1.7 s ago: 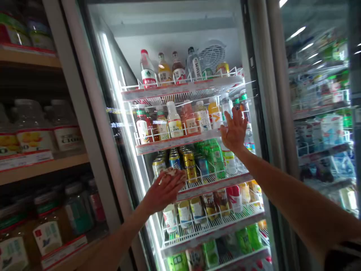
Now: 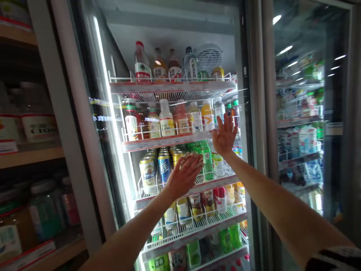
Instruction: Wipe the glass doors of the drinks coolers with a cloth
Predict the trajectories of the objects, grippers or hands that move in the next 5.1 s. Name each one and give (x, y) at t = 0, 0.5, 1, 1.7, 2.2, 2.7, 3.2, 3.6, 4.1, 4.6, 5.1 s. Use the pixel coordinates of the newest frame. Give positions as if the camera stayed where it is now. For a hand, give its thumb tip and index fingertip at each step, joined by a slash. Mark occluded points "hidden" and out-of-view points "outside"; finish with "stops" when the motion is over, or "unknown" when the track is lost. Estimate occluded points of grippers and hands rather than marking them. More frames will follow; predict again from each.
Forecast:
crumpled beige cloth: (191, 162) (187, 152) (169, 126) (162, 136) (134, 146) (155, 153) (154, 141) (183, 134) (144, 132) (138, 163) (149, 160)
left hand: (196, 182)/(203, 171) (189, 160)/(196, 147) (183, 147)/(186, 134) (172, 153)/(175, 139) (153, 161)/(154, 148) (155, 160)/(157, 147) (160, 151)/(159, 136) (188, 146)/(191, 133) (164, 149)/(162, 133) (148, 174)/(146, 161) (157, 172)/(159, 159)
right hand: (214, 130)/(217, 117) (213, 135)/(216, 120) (211, 138)/(211, 123) (212, 139)/(213, 125) stops

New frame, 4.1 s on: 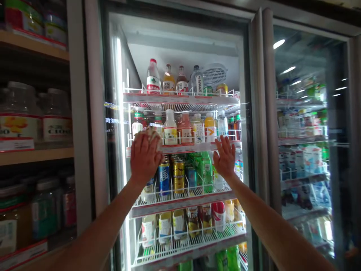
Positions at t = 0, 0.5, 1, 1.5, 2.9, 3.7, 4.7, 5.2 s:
crumpled beige cloth: (149, 140) (140, 170) (152, 168) (154, 142) (173, 133) (173, 135) (150, 114) (142, 108)
left hand: (167, 157)/(167, 143) (149, 181)/(149, 168) (158, 180)/(161, 167) (169, 165)/(172, 152) (185, 156)/(189, 142) (182, 154)/(188, 141) (158, 129)/(163, 115) (160, 125)/(160, 110)

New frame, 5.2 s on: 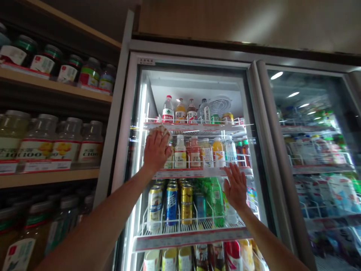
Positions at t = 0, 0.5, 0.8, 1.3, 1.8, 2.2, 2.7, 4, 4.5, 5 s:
crumpled beige cloth: (160, 136) (190, 166) (177, 153) (178, 182) (140, 169) (158, 172) (177, 186) (207, 166) (195, 164) (200, 168)
left hand: (174, 150)/(174, 138) (186, 174)/(194, 163) (178, 166)/(184, 155) (174, 191)/(183, 180) (154, 189)/(156, 175) (165, 190)/(169, 176) (178, 198)/(186, 186) (163, 197)/(158, 178) (160, 193)/(156, 176) (160, 193)/(156, 176)
right hand: (227, 179)/(226, 167) (227, 179)/(226, 167) (227, 179)/(226, 167) (227, 179)/(226, 167) (227, 180)/(226, 167) (227, 179)/(226, 167) (227, 180)/(226, 167) (191, 184)/(190, 170) (198, 173)/(197, 160) (204, 180)/(200, 168)

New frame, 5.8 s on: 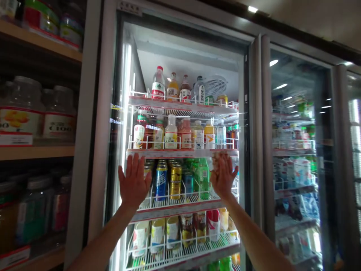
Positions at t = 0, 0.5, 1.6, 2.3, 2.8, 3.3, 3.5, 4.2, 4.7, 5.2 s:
crumpled beige cloth: (221, 161) (216, 155) (229, 131) (217, 113) (188, 121) (201, 136) (184, 156) (187, 162) (187, 169) (211, 171)
left hand: (151, 171)/(144, 157) (151, 172)/(144, 157) (148, 166)/(145, 150) (149, 133)/(147, 118) (150, 133)/(147, 117) (152, 133)/(147, 118) (151, 133)/(147, 118) (157, 159)/(158, 144) (156, 159)/(158, 143) (154, 166)/(154, 149)
right hand: (218, 168)/(225, 155) (215, 163)/(212, 153) (222, 134)/(224, 123) (208, 120)/(212, 108) (183, 130)/(182, 117) (192, 147)/(194, 133) (185, 166)/(182, 153) (180, 171)/(180, 157) (186, 178)/(185, 165) (211, 179)/(212, 166)

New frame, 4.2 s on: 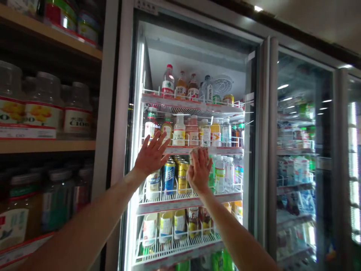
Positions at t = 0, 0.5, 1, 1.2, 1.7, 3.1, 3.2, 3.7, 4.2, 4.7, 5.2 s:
crumpled beige cloth: (197, 157) (197, 163) (219, 166) (248, 169) (207, 161) (175, 174) (173, 201) (197, 204) (226, 179) (254, 167) (234, 161)
right hand: (191, 165)/(191, 152) (196, 172)/(195, 159) (218, 173)/(219, 161) (239, 171)/(245, 160) (198, 171)/(198, 158) (172, 197)/(162, 188) (176, 211)/(165, 205) (198, 209)/(189, 202) (224, 187)/(220, 177) (247, 174)/(250, 163) (225, 169)/(228, 157)

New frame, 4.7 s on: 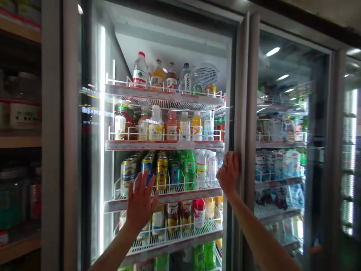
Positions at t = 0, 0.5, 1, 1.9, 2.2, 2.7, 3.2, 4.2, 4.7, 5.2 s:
crumpled beige cloth: (229, 163) (206, 156) (183, 160) (199, 150) (197, 154) (173, 162) (178, 158) (185, 159) (167, 168) (175, 164)
left hand: (155, 191)/(155, 176) (153, 192)/(151, 176) (154, 192)/(151, 177) (155, 193)/(151, 177) (155, 194)/(151, 177) (137, 182)/(130, 167) (138, 183)/(130, 167) (139, 184)/(130, 168) stops
right hand: (222, 170)/(226, 158) (198, 165)/(200, 153) (188, 166)/(185, 155) (188, 160)/(189, 149) (188, 164)/(187, 153) (174, 169)/(171, 159) (167, 172)/(164, 161) (172, 170)/(172, 158) (170, 175)/(166, 164) (169, 174)/(166, 163)

